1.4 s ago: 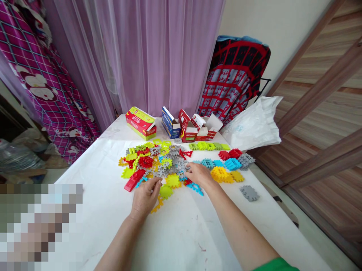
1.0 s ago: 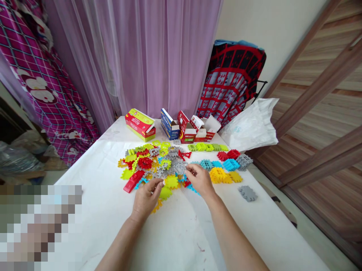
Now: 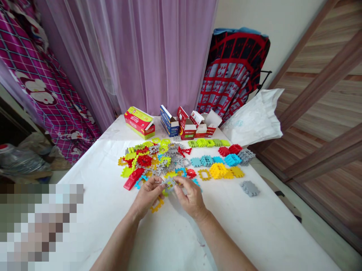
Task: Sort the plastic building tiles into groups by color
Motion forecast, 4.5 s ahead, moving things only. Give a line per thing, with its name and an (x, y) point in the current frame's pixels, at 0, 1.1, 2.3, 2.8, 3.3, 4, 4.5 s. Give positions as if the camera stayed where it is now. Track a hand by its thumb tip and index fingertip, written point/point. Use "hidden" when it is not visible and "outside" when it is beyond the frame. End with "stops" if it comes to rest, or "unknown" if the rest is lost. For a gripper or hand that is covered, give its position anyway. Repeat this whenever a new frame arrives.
gray square tile: (169, 184) (173, 185) (249, 150) (248, 151) (247, 152) hidden hidden
left hand: (167, 183)/(162, 183) (172, 187)/(167, 190) (170, 186)/(165, 188) unknown
right hand: (176, 185)/(172, 179) (172, 192)/(171, 176) (256, 155)/(247, 149) unknown

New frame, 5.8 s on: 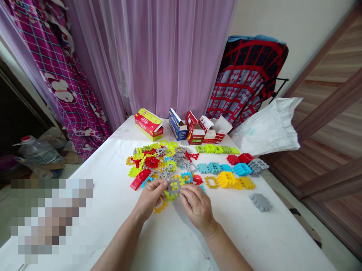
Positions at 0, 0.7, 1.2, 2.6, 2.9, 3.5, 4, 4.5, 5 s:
gray square tile: (173, 187) (177, 192) (179, 196) (271, 191) (266, 187) (279, 176) (264, 164) stops
left hand: (169, 182)/(169, 187) (175, 185)/(174, 186) (179, 191)/(177, 187) stops
right hand: (183, 195)/(178, 190) (178, 199)/(178, 186) (184, 204)/(181, 188) (267, 194)/(273, 193) (265, 192)/(269, 189) (273, 175)/(278, 173) (262, 166)/(266, 163) (262, 165)/(264, 162) (268, 165)/(269, 164)

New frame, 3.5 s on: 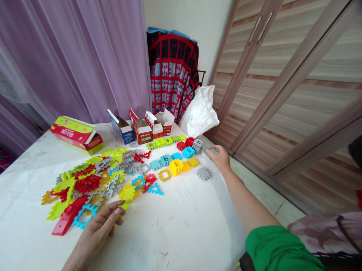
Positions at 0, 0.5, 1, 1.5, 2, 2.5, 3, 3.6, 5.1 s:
gray square tile: (211, 150) (202, 144) (201, 144) (200, 143) hidden hidden hidden hidden hidden
left hand: (123, 209)/(125, 203) (122, 209)/(124, 205) (122, 209)/(124, 204) (120, 209)/(123, 203) (64, 209)/(72, 206) (79, 208)/(81, 202) (101, 211)/(100, 208) (121, 218)/(118, 208) (118, 207)/(122, 202)
right hand: (207, 151)/(210, 148) (201, 146)/(203, 143) (200, 146)/(202, 142) (203, 145)/(204, 143) (152, 200)/(147, 202) (134, 204)/(131, 205) (135, 203)/(133, 204) (138, 201)/(134, 203) (127, 225)/(130, 206)

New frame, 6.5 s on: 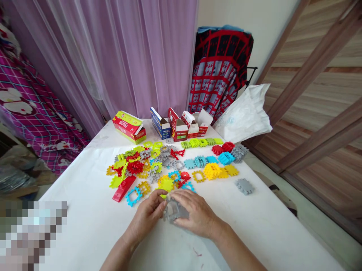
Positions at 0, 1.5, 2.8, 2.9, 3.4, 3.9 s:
gray square tile: (174, 209) (241, 148) hidden hidden hidden hidden
heap of mixed-color tiles: (143, 164) (143, 164) (143, 164) (143, 164) (149, 170) (152, 169)
left hand: (168, 201)/(169, 196) (171, 207)/(172, 193) (127, 169)/(131, 163) (120, 156)/(122, 151) (139, 161)/(139, 156) (158, 151)/(156, 145)
right hand: (176, 218)/(168, 198) (254, 154)/(243, 140) (185, 189)/(181, 183) (184, 190)/(180, 184) (184, 190)/(180, 185) (173, 155)/(169, 152)

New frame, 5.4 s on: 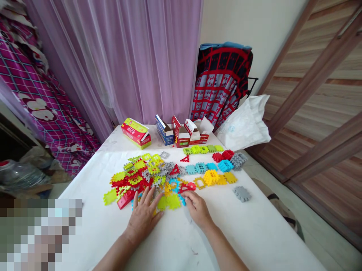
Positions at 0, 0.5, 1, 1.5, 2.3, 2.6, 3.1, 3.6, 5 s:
blue triangle tile: (182, 199) (183, 198) (182, 202) (185, 204) (187, 206) (186, 199) (186, 190) stops
lime green square tile: (173, 202) (173, 202) (173, 202) (173, 202) (173, 202) (173, 202) (171, 205) (171, 202) (173, 210)
left hand: (161, 212)/(163, 193) (155, 203)/(156, 199) (155, 207)/(156, 201) (155, 206)/(156, 200) (154, 206)/(156, 201) (153, 206)/(157, 202) (151, 205)/(155, 201) (154, 207)/(157, 200) (171, 205)/(167, 210)
right hand: (188, 198)/(181, 196) (192, 198)/(185, 197) (182, 206)/(179, 199) (191, 210)/(183, 202) (193, 209)/(189, 209) (192, 202)/(187, 202) (180, 203)/(176, 197) (178, 203)/(175, 206) (175, 217)/(171, 205)

